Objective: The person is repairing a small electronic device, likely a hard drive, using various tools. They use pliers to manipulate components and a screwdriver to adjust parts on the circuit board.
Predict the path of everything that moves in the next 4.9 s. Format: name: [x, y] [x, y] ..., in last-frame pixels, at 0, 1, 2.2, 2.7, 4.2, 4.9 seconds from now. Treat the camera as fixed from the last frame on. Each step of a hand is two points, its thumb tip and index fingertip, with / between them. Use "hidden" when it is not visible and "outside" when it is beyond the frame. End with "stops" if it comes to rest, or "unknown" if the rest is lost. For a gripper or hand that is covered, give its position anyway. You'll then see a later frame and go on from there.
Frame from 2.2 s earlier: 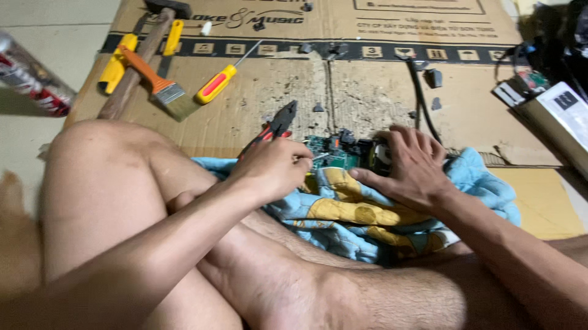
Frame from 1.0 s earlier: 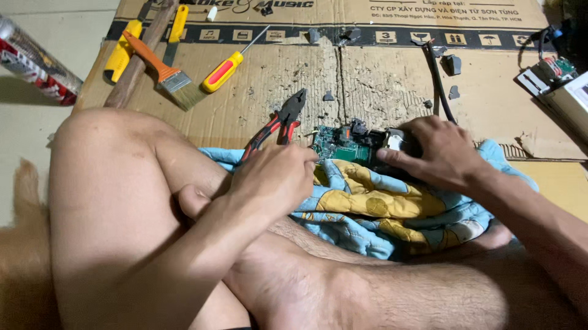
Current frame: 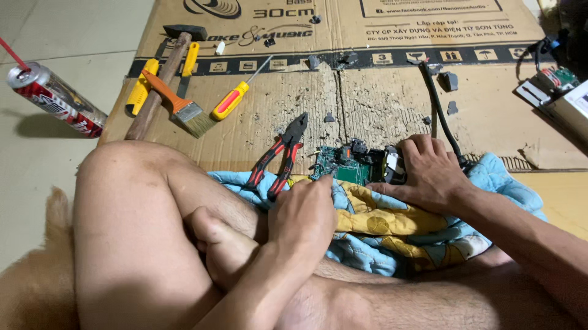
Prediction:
green circuit board device in gray casing: [367, 165] [371, 165] [370, 162] [371, 163] [370, 163] [374, 150]
amber-handled screwdriver: hidden hidden hidden hidden [323, 160] [239, 138]
left hand: [320, 204]/[329, 187] [319, 203]/[325, 185] [322, 172]/[329, 167] [312, 171]/[319, 171] [316, 166]/[323, 162] [307, 154]/[286, 125]
right hand: [368, 188]/[400, 151] [370, 188]/[404, 151] [366, 185]/[402, 148] [363, 185]/[401, 149] [365, 185]/[403, 149] [361, 168]/[407, 146]

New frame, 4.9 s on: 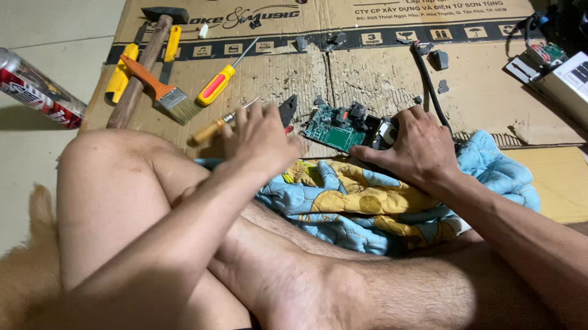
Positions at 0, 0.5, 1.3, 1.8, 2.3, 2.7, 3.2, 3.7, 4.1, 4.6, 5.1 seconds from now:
green circuit board device in gray casing: [363, 131] [366, 133] [380, 134] [379, 138] [361, 133] [363, 136] [364, 134] [367, 133] [366, 133] [365, 132] [371, 126]
red and black pliers: [287, 116] [281, 129] [294, 130] [298, 136] [300, 150] [316, 148] [290, 167] [304, 156] [321, 145] [318, 134] [327, 157]
amber-handled screwdriver: [223, 122] [215, 108] stops
left hand: [295, 136]/[273, 108] [276, 145]/[256, 127] [292, 144]/[276, 144] [297, 159]/[280, 169] [302, 170]/[293, 170] [328, 165]/[314, 175] [317, 162]/[315, 167] [325, 156]/[320, 158] [336, 160]/[303, 153] [337, 122]/[340, 134] [346, 166]/[344, 176]
right hand: [350, 150]/[397, 126] [349, 152]/[394, 130] [325, 128]/[327, 117] [328, 126]/[331, 116] [357, 154]/[392, 118] [365, 168]/[398, 127] [361, 169]/[397, 126] [361, 168]/[397, 126] [363, 169]/[397, 126] [372, 167]/[398, 128] [377, 132]/[377, 112]

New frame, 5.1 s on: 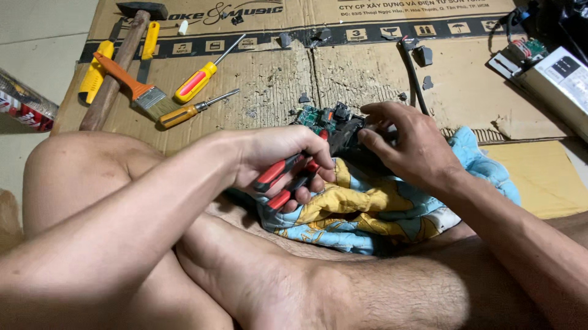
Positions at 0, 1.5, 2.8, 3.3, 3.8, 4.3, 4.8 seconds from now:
green circuit board device in gray casing: [349, 130] [349, 130] [351, 116] [350, 108] [350, 110] [347, 106] [328, 108]
red and black pliers: [311, 159] hidden [299, 132] stops
small black component: [236, 18] [236, 18] [236, 18] [231, 12] [226, 6] [207, 21] [187, 38]
left hand: [331, 167]/[330, 178] [352, 136]/[356, 133] [209, 53]/[214, 51] [231, 23]/[239, 19] [231, 43]/[239, 40] [213, 51]/[210, 46] [200, 53]/[207, 55]
right hand: [363, 132]/[363, 112] [361, 127]/[349, 138] [357, 129]/[386, 128] [356, 136]/[380, 128] [356, 137]/[379, 129] [341, 154]/[377, 113] [348, 151]/[362, 97]

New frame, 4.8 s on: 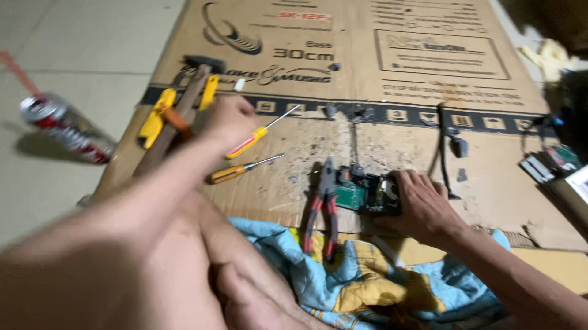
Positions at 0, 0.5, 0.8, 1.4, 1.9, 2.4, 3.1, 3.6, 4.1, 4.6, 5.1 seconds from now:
green circuit board device in gray casing: [366, 193] [385, 207] [386, 205] [386, 210] [385, 209] [386, 210] [385, 208] stops
red and black pliers: [324, 199] [324, 199] [324, 199] [344, 210] [304, 185] [283, 187] stops
amber-handled screwdriver: [244, 168] [252, 170] [248, 180] [332, 208] [338, 212] [344, 216] [338, 216] [340, 221] [339, 222] [346, 224] [336, 226]
small black component: [241, 103] [219, 118] stops
left hand: [251, 117]/[257, 119] [258, 188]/[243, 170] [251, 191]/[250, 182] [352, 219]/[324, 205] [319, 209]/[290, 188] [334, 237]/[339, 223] [341, 244]/[343, 215] [343, 251]/[346, 220] [336, 249]/[342, 217] [345, 256]/[352, 219] [335, 255]/[339, 215]
right hand: [375, 228]/[393, 177] [385, 237]/[409, 190] [379, 233]/[410, 191] [378, 238]/[410, 197] [378, 236]/[411, 197] [375, 235]/[410, 198] [374, 231]/[410, 199] stops

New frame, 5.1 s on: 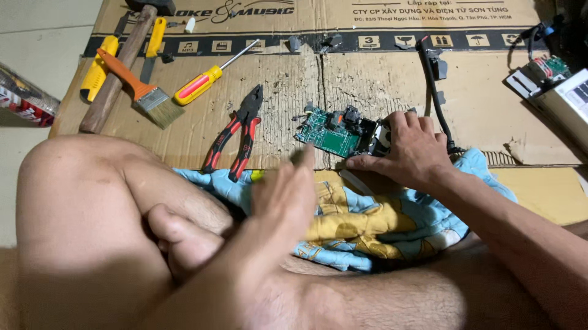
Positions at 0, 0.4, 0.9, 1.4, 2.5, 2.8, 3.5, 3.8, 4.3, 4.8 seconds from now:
green circuit board device in gray casing: [359, 135] [359, 135] [358, 135] [359, 137] [357, 152] [359, 154] [358, 154] [357, 150] [360, 152] [363, 151]
left hand: [298, 186]/[304, 147] [300, 191]/[310, 152] [303, 182]/[312, 150] [310, 166]/[313, 170] [300, 158]/[312, 171] [305, 152]/[319, 165] [320, 177]/[325, 178] [319, 158]/[326, 155] [321, 153]/[320, 160] [321, 146]/[324, 155]
right hand: [345, 162]/[388, 128] [345, 162]/[388, 127] [353, 173]/[387, 126] [350, 167]/[392, 117] [356, 189]/[388, 133] [354, 190]/[386, 135] [353, 190]/[385, 135] [351, 185]/[388, 134] [350, 188]/[390, 138] [351, 188]/[389, 139]

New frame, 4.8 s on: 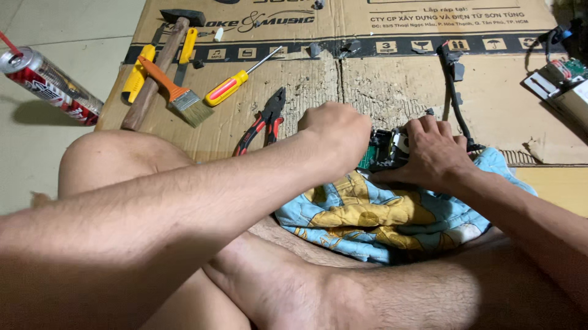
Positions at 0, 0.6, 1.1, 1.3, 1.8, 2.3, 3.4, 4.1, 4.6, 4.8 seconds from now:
green circuit board device in gray casing: [382, 148] [391, 147] [383, 147] [387, 147] [381, 141] [375, 149] [377, 136] stops
amber-handled screwdriver: hidden hidden hidden hidden hidden hidden [310, 136] [320, 142] [326, 146] [329, 148]
left hand: [343, 142]/[345, 150] [361, 135]/[358, 142] [350, 152]/[350, 158] [363, 160]/[362, 170] [369, 147]/[369, 152] [345, 137]/[339, 147] [313, 133]/[319, 131] [322, 154]/[330, 151] [319, 179]/[328, 178] [315, 165]/[326, 155]
right hand: [370, 183]/[408, 137] [374, 179]/[408, 138] [370, 180]/[408, 138] [374, 180]/[410, 138] [375, 180]/[414, 147] [361, 177]/[410, 153] [377, 171]/[415, 127] [372, 173]/[407, 125] stops

